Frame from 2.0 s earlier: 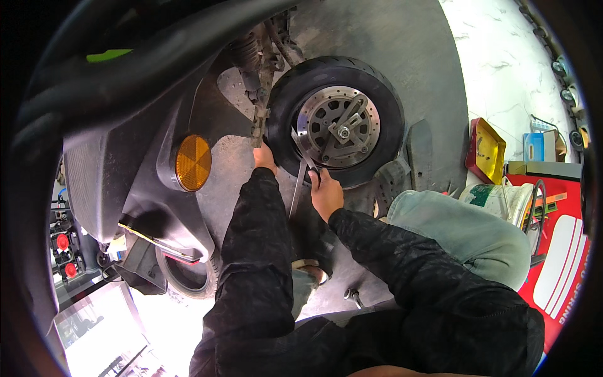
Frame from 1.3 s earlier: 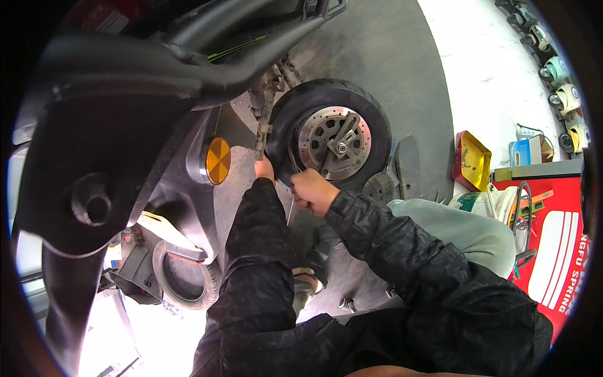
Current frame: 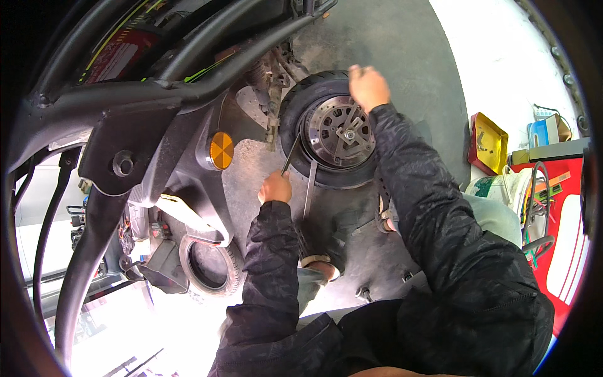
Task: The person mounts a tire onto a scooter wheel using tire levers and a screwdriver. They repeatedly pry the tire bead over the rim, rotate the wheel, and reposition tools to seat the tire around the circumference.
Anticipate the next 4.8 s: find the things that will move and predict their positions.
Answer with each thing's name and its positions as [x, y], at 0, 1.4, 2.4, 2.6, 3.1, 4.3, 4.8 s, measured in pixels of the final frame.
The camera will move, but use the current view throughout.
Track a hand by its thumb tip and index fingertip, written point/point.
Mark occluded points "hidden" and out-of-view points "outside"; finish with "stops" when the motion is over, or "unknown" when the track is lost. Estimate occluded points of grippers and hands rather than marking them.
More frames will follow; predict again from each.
flat steel tire lever: [287, 163] [289, 150] [296, 146] [299, 146] hidden [481, 236] [468, 255]
flat steel tire lever: [310, 188] [310, 188] [310, 188] [310, 188] [309, 174] [287, 197] [288, 194]
left hand: [286, 171]/[280, 176] [292, 156]/[276, 158] [300, 162]/[297, 163] [307, 166]/[303, 169] [337, 192]/[324, 184] [319, 237]/[323, 222] [323, 234]/[321, 213]
right hand: [349, 70]/[359, 80] [384, 84]/[384, 91] [347, 151]/[363, 154] [329, 173]/[347, 184] [411, 68]/[416, 74] [474, 243]/[478, 244] [466, 266]/[473, 272]

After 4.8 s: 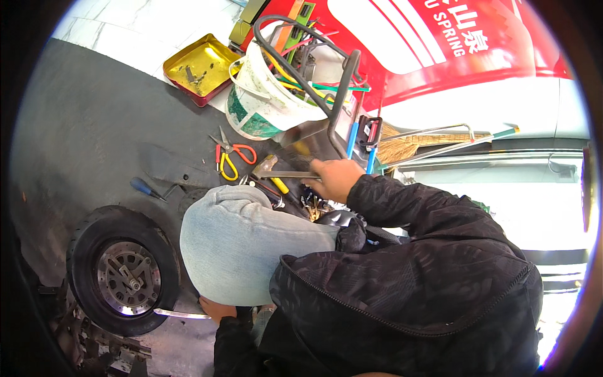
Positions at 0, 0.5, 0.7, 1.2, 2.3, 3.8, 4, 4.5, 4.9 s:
flat steel tire lever: [297, 174] [346, 183] [369, 193] [392, 185] hidden hidden hidden hidden [111, 205]
flat steel tire lever: [184, 314] [184, 312] [184, 312] [184, 311] [190, 310] [171, 304] [185, 309] [208, 330] [227, 344]
long tool with two blue handles: [362, 149] [362, 149] [373, 149] [384, 139] [391, 136] hidden hidden hidden hidden
left hand: [226, 292]/[205, 288] [221, 297]/[212, 286] [220, 295]/[212, 286] [218, 293]/[210, 287] [288, 260]/[289, 263] [186, 301]/[181, 305] [190, 317]/[184, 317] [159, 285]/[161, 279] [149, 295]/[154, 288]
right hand: [308, 184]/[319, 174] [360, 192]/[366, 185] [375, 197]/[380, 187] [399, 186]/[402, 176] [315, 204]/[322, 200] [213, 165]/[224, 157] [210, 165]/[221, 157] [174, 159]/[186, 148] [119, 215]/[128, 210]

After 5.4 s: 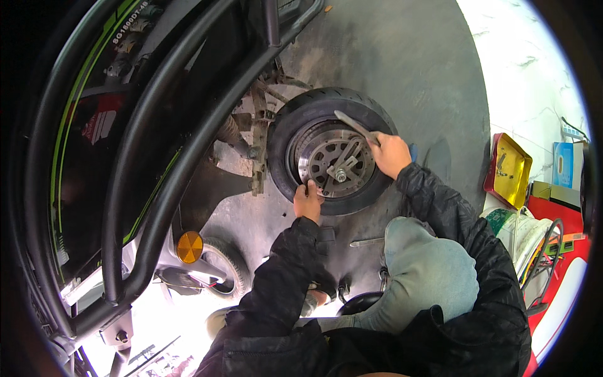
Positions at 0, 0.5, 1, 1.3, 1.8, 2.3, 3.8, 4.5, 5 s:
scooter wheel with black tire and brake disc: [333, 152] [336, 151] [341, 143] stops
flat steel tire lever: [362, 130] [362, 128] [367, 115] [388, 115] [443, 123] [380, 160] [382, 142] [394, 171] [383, 189]
left hand: [309, 181]/[315, 191] [318, 181]/[320, 189] [322, 166]/[324, 178] [318, 163]/[322, 172] [321, 154]/[330, 152] [320, 143]/[336, 147] [318, 143]/[334, 143] stops
right hand: [369, 141]/[371, 137] [367, 140]/[382, 142] [371, 124]/[379, 126] [392, 126]/[390, 134] [439, 108]/[426, 117] [376, 173]/[389, 166] [374, 142]/[381, 150] [397, 161]/[391, 169] [395, 203]/[404, 195]

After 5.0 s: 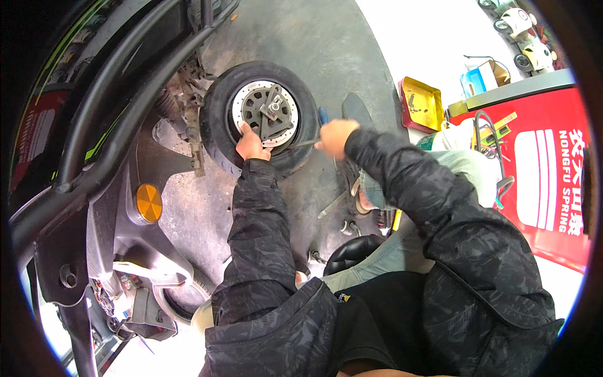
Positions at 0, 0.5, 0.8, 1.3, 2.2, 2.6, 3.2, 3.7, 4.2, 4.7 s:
flat steel tire lever: [313, 142] [307, 174] [299, 178] [300, 177] hidden hidden [307, 194] [297, 176] [288, 158] [286, 165]
left hand: [240, 124]/[258, 122] [239, 126]/[252, 128] [235, 135]/[245, 140] [250, 146]/[257, 152] [269, 299]/[252, 282] [305, 253]/[300, 248] [312, 204]/[309, 205] [307, 213]/[301, 212] [310, 211]/[300, 213] [250, 213]/[247, 218]
right hand: [327, 149]/[333, 142] [313, 188]/[323, 196] [307, 199]/[315, 202] [308, 192]/[318, 196] [296, 185]/[300, 185] [254, 166]/[262, 150] [343, 123]/[345, 101] [332, 193]/[331, 171] [315, 200]/[316, 179] [320, 152]/[330, 157]

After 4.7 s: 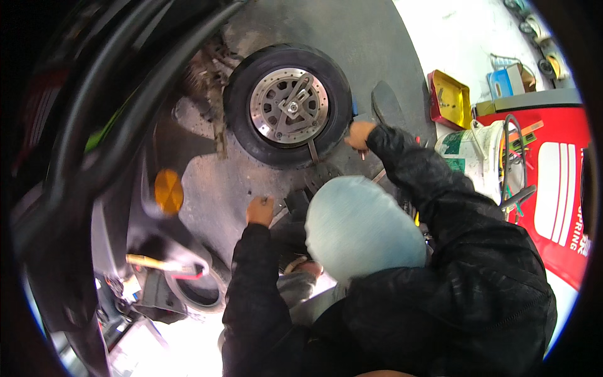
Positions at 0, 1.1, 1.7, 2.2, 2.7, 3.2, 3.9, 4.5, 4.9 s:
blue-handled screwdriver: [356, 115] [361, 146] [303, 144] [309, 149] [315, 147] [325, 140] [348, 133] [389, 111] [329, 142]
left hand: [270, 198]/[267, 203] [271, 162]/[266, 161] [244, 162]/[226, 163] [247, 149]/[223, 155] [227, 148]/[222, 158] [230, 147]/[224, 156] [234, 146]/[221, 154] [233, 148]/[222, 157] [229, 149]/[222, 157]
right hand: [348, 140]/[358, 146] [371, 160]/[367, 156] [309, 151]/[316, 151] [314, 151]/[321, 152] [314, 147]/[318, 156] [325, 146]/[329, 146] [347, 134]/[348, 137] [411, 103]/[399, 116] [335, 143]/[336, 147]

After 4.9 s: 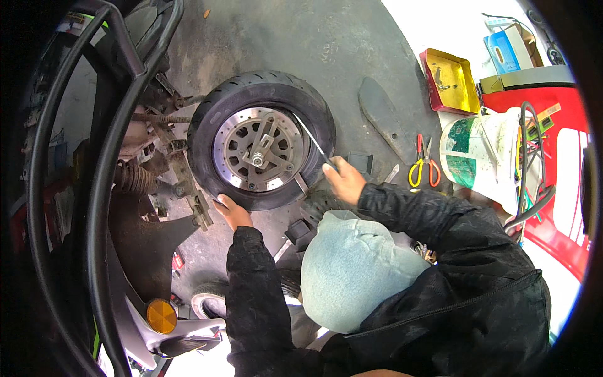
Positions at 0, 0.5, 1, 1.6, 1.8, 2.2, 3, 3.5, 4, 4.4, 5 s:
blue-handled screwdriver: [323, 156] [312, 154] [308, 148] [394, 57] [340, 161] [316, 163] [312, 160] [312, 163] [330, 141] [346, 128] [346, 94]
right hand: [324, 170]/[327, 170] [314, 172]/[319, 167] [305, 160]/[309, 159] [391, 70]/[403, 92] [344, 173]/[356, 183] [311, 178]/[311, 184] [306, 172]/[310, 185] [303, 168]/[309, 177] [323, 149]/[335, 155] [343, 134]/[361, 142] [350, 97]/[362, 85]

